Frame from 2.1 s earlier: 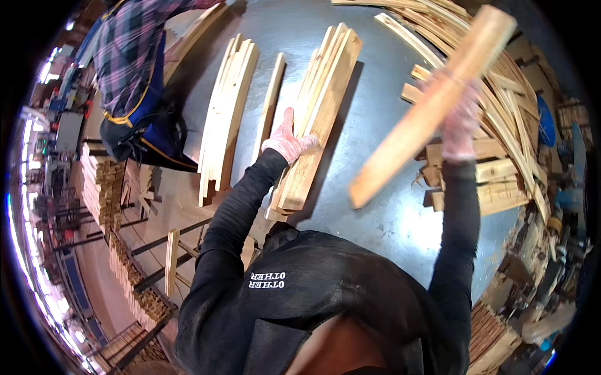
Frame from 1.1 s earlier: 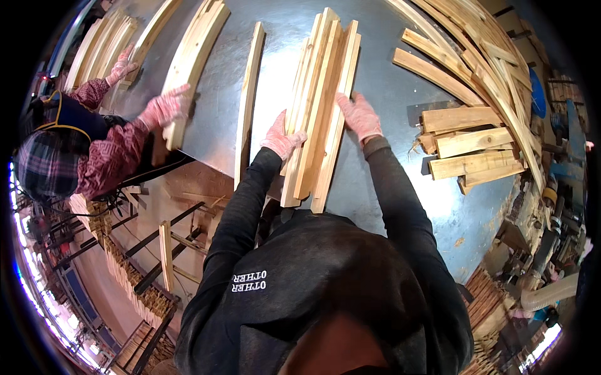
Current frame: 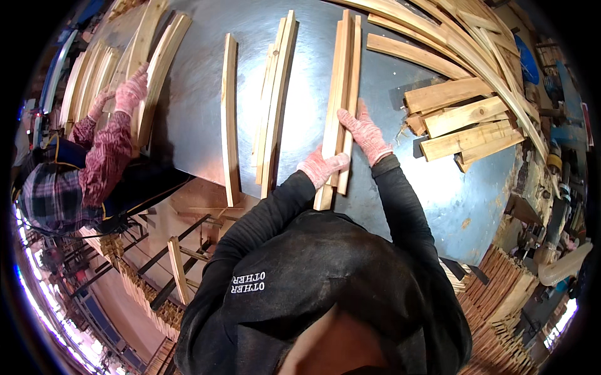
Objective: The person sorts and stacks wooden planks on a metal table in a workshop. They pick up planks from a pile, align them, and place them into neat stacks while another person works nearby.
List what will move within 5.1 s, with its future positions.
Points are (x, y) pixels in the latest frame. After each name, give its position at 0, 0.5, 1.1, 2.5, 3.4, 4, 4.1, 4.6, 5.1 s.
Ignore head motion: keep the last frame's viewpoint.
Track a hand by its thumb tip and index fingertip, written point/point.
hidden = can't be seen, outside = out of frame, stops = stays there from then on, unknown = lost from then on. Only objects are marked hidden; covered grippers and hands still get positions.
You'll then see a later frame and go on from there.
light wooden plank: (351, 105) (351, 102) (348, 105) (285, 90) hidden hidden hidden hidden hidden
large bundle of wooden planks: (336, 108) (332, 105) (331, 101) (282, 112) (277, 103) (284, 93) (286, 90) (261, 101) (264, 117)
reddish wooden plank: hidden hidden hidden outside (339, 40) (430, 136) (430, 136) (387, 99) (337, 107)
pale wooden plank: hidden hidden hidden hidden (357, 43) (300, 97) (300, 95) (274, 103) (279, 110)
left hand: (346, 159)/(335, 148) (331, 143)/(328, 140) (339, 139)/(321, 129) (239, 136)/(223, 119) (281, 149)/(247, 125) (308, 147)/(269, 114) (302, 146)/(271, 113) (268, 147)/(240, 119) (321, 130)/(303, 119)
right hand: (348, 109)/(344, 107) (339, 110)/(335, 108) (332, 126)/(345, 110) outside (378, 74)/(355, 84) (290, 184)/(304, 177) (323, 159)/(332, 134) (383, 89)/(382, 86) (443, 41)/(454, 27)

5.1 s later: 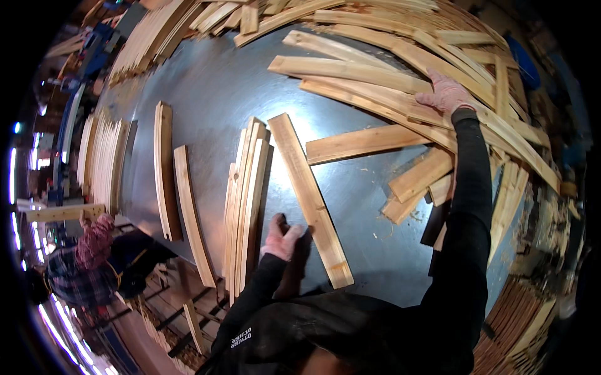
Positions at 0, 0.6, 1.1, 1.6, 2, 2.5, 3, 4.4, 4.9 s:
large bundle of wooden planks: (246, 206) (246, 206) (254, 196) (256, 195) (257, 194) (266, 207) (246, 32) (216, 207) (204, 196)
reddish wooden plank: (312, 199) (291, 215) (259, 203) hidden hidden hidden hidden hidden hidden
tan wooden plank: (366, 75) (288, 123) (348, 174) (262, 203) (262, 192) hidden hidden hidden hidden
knotty yellow plank: (371, 103) (330, 188) (304, 173) (304, 173) (319, 179) (271, 208) hidden hidden hidden
short wooden plank: hidden hidden hidden hidden hidden hidden hidden (243, 184) (280, 191)
left hand: (296, 227)/(280, 215) (297, 243)/(280, 233) (259, 237)/(223, 215) (264, 245)/(224, 221) (266, 248)/(227, 224) (252, 201)/(235, 184) (165, 124)/(162, 93) (238, 255)/(209, 235) (217, 244)/(185, 221)
right hand: (419, 94)/(432, 68) (319, 180)/(331, 157) (363, 222)/(351, 211) (285, 212)/(303, 202) (307, 182)/(323, 169) (261, 199)/(284, 173) (240, 89)/(230, 71) (239, 236)/(244, 213) (275, 234)/(286, 213)

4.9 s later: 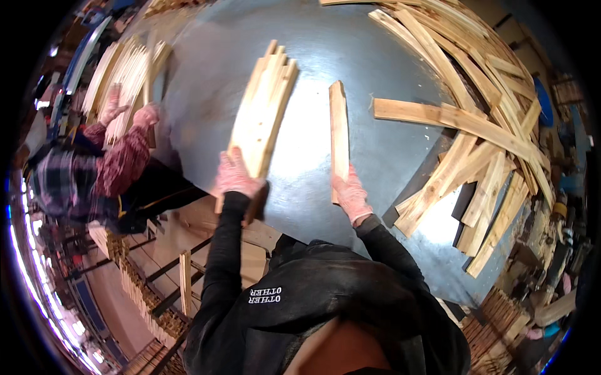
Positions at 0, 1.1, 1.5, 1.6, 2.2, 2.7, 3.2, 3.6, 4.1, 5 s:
large bundle of wooden planks: (258, 127) (212, 74) (212, 74) (212, 74) (212, 74) (212, 74) hidden hidden hidden hidden
short wooden plank: (339, 141) (274, 129) (268, 144) stops
stack of pale planks: hidden hidden (379, 157) (365, 161) (361, 155) (352, 140) (349, 145) (350, 144) (327, 138) (326, 149)
knotty wooden plank: hidden hidden (478, 147) (472, 153) (355, 145) (353, 140) hidden hidden hidden hidden
pinkish wooden plank: hidden (468, 163) (468, 163) (468, 163) (468, 163) (417, 166) (382, 145) (378, 142) hidden hidden
streaked wooden plank: hidden hidden hidden hidden hidden hidden (457, 136) (460, 101) (388, 129) (335, 148)
yellowish knotted plank: hidden hidden hidden hidden hidden hidden hidden hidden (457, 140) (387, 129)
left hand: (262, 178)/(233, 146) (294, 164)/(271, 138) (349, 199)/(352, 175) (347, 205)/(353, 190) (370, 189)/(365, 175) (355, 191)/(338, 171) (349, 199)/(328, 171) (352, 202)/(328, 174) (320, 188)/(303, 163) (319, 192)/(300, 168)
right hand: (332, 177)/(344, 161) (416, 124)/(407, 109) (463, 158)/(467, 122) (474, 164)/(478, 129) (379, 142)/(404, 131) (382, 150)/(405, 139) (465, 134)/(462, 113) (475, 131)/(479, 108) (451, 116)/(451, 121) (364, 143)/(402, 128)

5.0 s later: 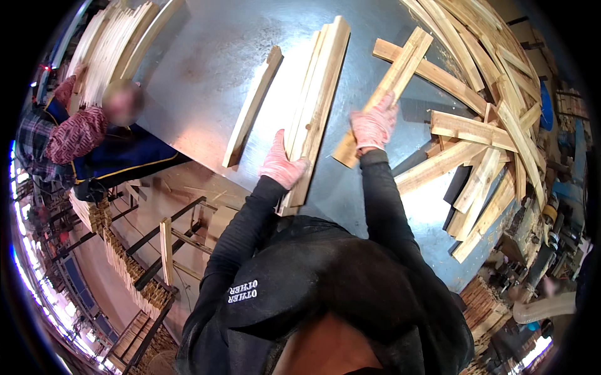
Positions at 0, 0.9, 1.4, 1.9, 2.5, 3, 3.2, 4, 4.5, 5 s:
stack of pale planks: (315, 112) (323, 94) (320, 99) (320, 99) (328, 85) (288, 77) (283, 97) stops
yellowish knotted plank: (385, 96) (392, 103) (348, 16) (269, 41) (230, 55) (230, 55) (230, 55) (230, 55) (230, 55) hidden
bunch of wide planks: hidden hidden (503, 121) (503, 121) (475, 47) (358, 117) (357, 103) (343, 107) (391, 106) (402, 136)
left hand: (304, 159)/(284, 132) (325, 139)/(293, 103) (245, 66)/(233, 55) (241, 100)/(229, 100) (329, 142)/(291, 106) (279, 139)/(252, 112) (325, 160)/(294, 120) (339, 154)/(344, 149) (337, 152)/(319, 132) (370, 153)/(360, 141)
right hand: (356, 110)/(399, 98) (372, 114)/(360, 110) (428, 106)/(424, 77) (429, 139)/(415, 109) (461, 75)/(474, 43) (378, 87)/(357, 83) (366, 83)/(342, 78) (362, 127)/(385, 110) (372, 132)/(372, 125) (395, 143)/(391, 141)

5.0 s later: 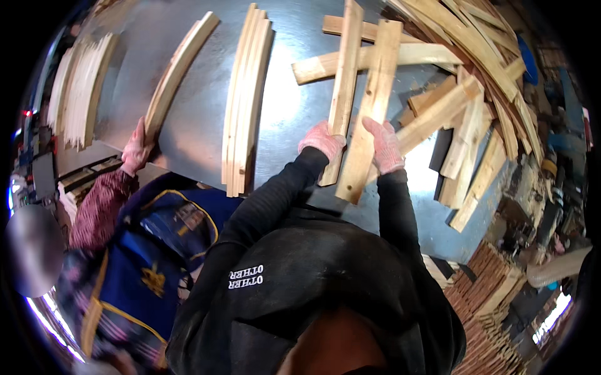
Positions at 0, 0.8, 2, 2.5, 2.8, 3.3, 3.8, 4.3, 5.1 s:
stack of pale planks: (244, 98) (239, 78) (246, 67) (246, 67) (246, 67) (246, 67) (246, 67) (246, 67) hidden
bunch of wide planks: (371, 112) (349, 96) (295, 50) (295, 50) hidden hidden hidden hidden hidden
pair of yellowish planks: hidden hidden (316, 84) (224, 39) (163, 52) (163, 69) stops
bunch of tan planks: hidden hidden hidden (398, 28) (385, 40) (488, 82) (413, 118) (335, 113) (312, 108)
left hand: (342, 135)/(331, 125) (231, 147)/(199, 117) (329, 102)/(326, 97) (234, 78)/(217, 69) (170, 56)/(157, 62) (220, 46)/(202, 26) (385, 175)/(391, 158) (324, 124)/(329, 124) (321, 134)/(323, 130)
right hand: (367, 120)/(364, 119) (351, 126)/(358, 121) (394, 62)/(401, 48) (419, 80)/(441, 57) (418, 106)/(435, 74) (476, 98)/(495, 72) (498, 130)/(463, 106) (346, 171)/(362, 150) (337, 144)/(352, 106)

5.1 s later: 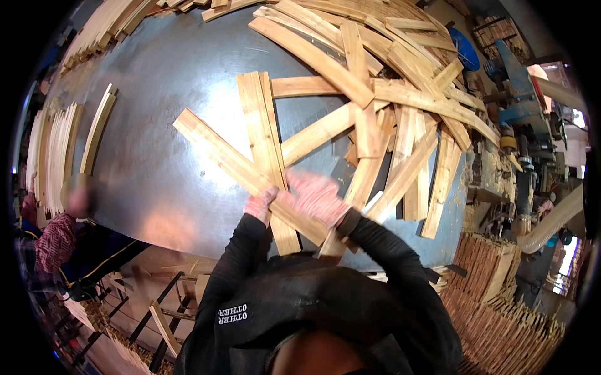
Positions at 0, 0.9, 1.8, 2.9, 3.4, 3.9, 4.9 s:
bunch of tan planks: (263, 164) (183, 159) (182, 159) (182, 159) hidden hidden hidden
orange-toned plank: (315, 58) (293, 103) (144, 127) stops
brown wooden plank: hidden hidden (312, 86) (264, 153) (256, 131) (281, 161) (198, 156)
light wooden plank: hidden (386, 86) (386, 86) (278, 114) (252, 156) (262, 158) (191, 162)
long tan plank: hidden hidden hidden (379, 61) (379, 61) (321, 110) (211, 152)
left hand: (273, 188)/(275, 183) (192, 193)/(171, 190) (151, 178)/(143, 175) (257, 156)/(256, 159) (269, 168)/(261, 166) (250, 161)/(262, 155) (189, 176)/(189, 169)
right hand: (288, 194)/(295, 156) (323, 145)/(297, 143) (295, 115)/(318, 89) (286, 169)/(301, 144) (399, 103)/(400, 79) (289, 134)/(268, 113) (326, 98)/(336, 86)

